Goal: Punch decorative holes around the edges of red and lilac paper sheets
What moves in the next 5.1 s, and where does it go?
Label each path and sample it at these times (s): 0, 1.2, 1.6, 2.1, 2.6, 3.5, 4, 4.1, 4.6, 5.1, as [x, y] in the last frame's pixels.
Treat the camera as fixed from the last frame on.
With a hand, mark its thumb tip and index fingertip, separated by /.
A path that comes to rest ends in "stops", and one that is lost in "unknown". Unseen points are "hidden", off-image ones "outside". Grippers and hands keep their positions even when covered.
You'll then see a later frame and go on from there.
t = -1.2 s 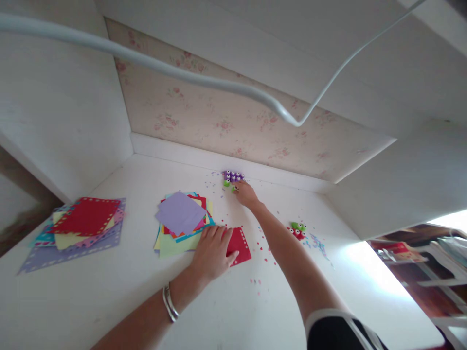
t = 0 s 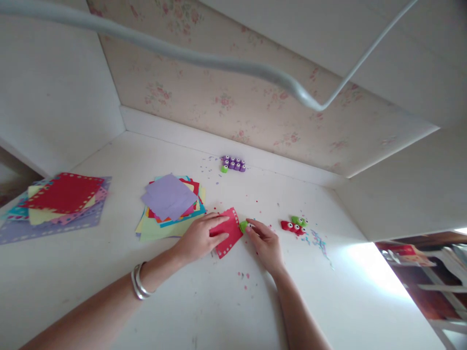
green craft punch: [244, 227] [245, 226] [245, 226] [239, 231] [237, 233] [236, 234] [237, 236] [236, 235] [241, 237] [255, 233]
right hand: [248, 229]/[246, 221] [248, 230]/[247, 222] [248, 229]/[247, 222] [241, 235]/[240, 228] [242, 229]/[238, 229] [239, 230]/[237, 229] [237, 232]/[231, 230] [236, 232]/[230, 231] [244, 233]/[240, 233] [260, 231]/[255, 232]

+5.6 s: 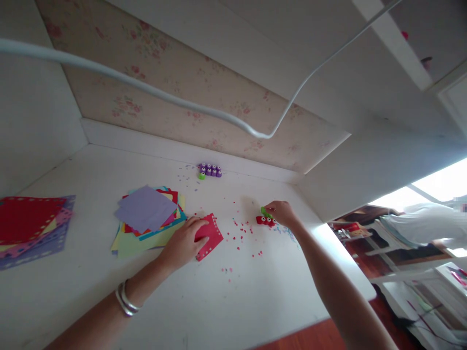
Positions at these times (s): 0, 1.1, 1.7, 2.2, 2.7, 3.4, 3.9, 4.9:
green craft punch: [201, 176] [201, 176] [218, 195] [226, 226] [222, 229] [217, 232] stops
right hand: [267, 209]/[265, 213] [207, 181]/[202, 172] [220, 199]/[218, 194] [230, 231]/[227, 223] [227, 233]/[222, 225] [223, 230]/[218, 229] [221, 230]/[218, 230] [220, 233]/[218, 232]

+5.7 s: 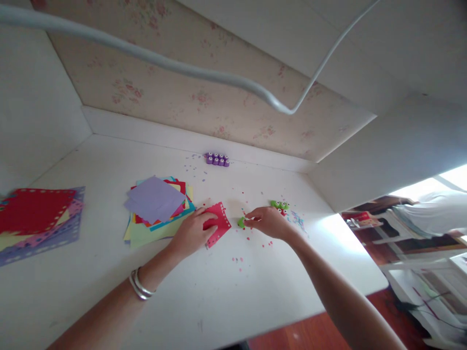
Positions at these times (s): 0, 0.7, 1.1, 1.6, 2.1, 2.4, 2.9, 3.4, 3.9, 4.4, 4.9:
small red paper sheet: [215, 224] [215, 224] [215, 224] [215, 221] [215, 217] [214, 215] [215, 213] [215, 215] [219, 227] [221, 235] [221, 237]
green craft punch: [242, 223] [270, 198] [268, 202] stops
purple craft punch: [226, 162] [226, 162] [226, 162] [227, 163] [231, 173] [241, 205] [234, 216] [233, 217] [230, 222] stops
left hand: [214, 225]/[217, 219] [215, 224]/[217, 219] [214, 222]/[218, 218] [207, 220]/[215, 206] [211, 219]/[215, 212] [214, 220]/[217, 214] [215, 219]/[214, 211] [215, 221]/[216, 214] [225, 238]/[225, 223] [224, 245]/[225, 234] [225, 250]/[224, 238]
right hand: [247, 220]/[246, 221] [275, 197]/[272, 200] [275, 201]/[270, 199] [232, 174]/[227, 163] [232, 174]/[229, 173] [242, 200]/[240, 197] [236, 220]/[236, 214] [234, 220]/[235, 215] [235, 219]/[230, 218] [232, 221]/[228, 221] [231, 221]/[228, 222]

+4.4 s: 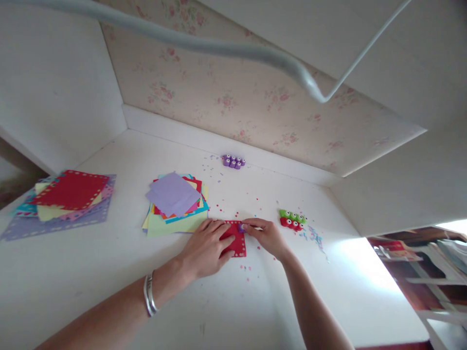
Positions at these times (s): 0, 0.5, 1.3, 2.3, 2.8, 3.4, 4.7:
purple craft punch: [242, 227] [238, 227] [237, 227] [239, 227] [252, 230] [286, 201] [299, 211]
left hand: [234, 250]/[236, 238] [235, 254]/[235, 242] [234, 256]/[235, 242] [235, 257]/[234, 245] [234, 257]/[236, 243] [234, 256]/[238, 241] [232, 244]/[233, 227]
right hand: [245, 226]/[240, 225] [244, 226]/[240, 226] [243, 226]/[240, 227] [242, 227]/[242, 226] [257, 225]/[258, 228] [293, 202]/[289, 205] [241, 169]/[238, 159]

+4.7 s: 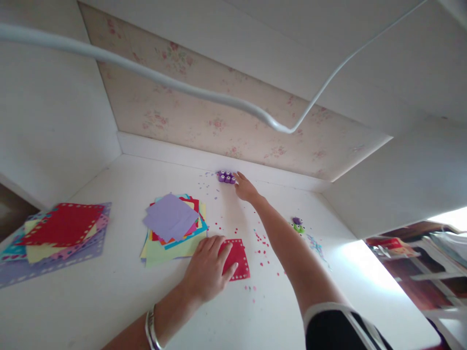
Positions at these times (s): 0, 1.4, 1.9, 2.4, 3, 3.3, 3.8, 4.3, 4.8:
purple craft punch: [233, 180] [244, 237] [244, 240] [239, 244] [237, 247] [236, 247] [236, 247] [237, 245] [240, 245]
left hand: [234, 264]/[234, 246] [225, 243]/[228, 231] [225, 245]/[228, 232] [225, 247]/[230, 234] [233, 268]/[235, 261] [233, 272]/[234, 264] [232, 272]/[233, 266] [232, 273]/[235, 267] [232, 275]/[238, 263]
right hand: [236, 184]/[233, 175] [246, 244]/[245, 232] [246, 246]/[243, 235] [242, 249]/[238, 239] [241, 244]/[235, 245] [238, 244]/[235, 243] [237, 244]/[236, 245] [238, 244]/[236, 245] [243, 243]/[240, 243]

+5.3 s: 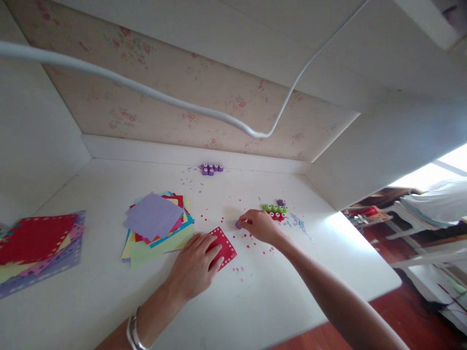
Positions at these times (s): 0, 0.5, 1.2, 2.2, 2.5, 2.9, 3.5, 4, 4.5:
small red paper sheet: [219, 250] [220, 249] [220, 248] [213, 248] [213, 254] [211, 247] stops
purple craft punch: [239, 224] [272, 196] hidden [272, 202] stops
purple craft punch: [211, 172] [211, 172] [211, 172] [217, 189] [230, 220] [227, 228] [227, 232] stops
left hand: [218, 257]/[223, 248] [218, 256]/[222, 247] [217, 255]/[222, 246] [212, 253]/[211, 229] [210, 245]/[212, 235] [207, 234]/[210, 228] stops
right hand: [241, 222]/[238, 224] [277, 197]/[272, 197] [262, 191]/[257, 189] [219, 191]/[218, 188] [231, 223]/[230, 217] [230, 232]/[228, 225] [229, 235]/[226, 228] stops

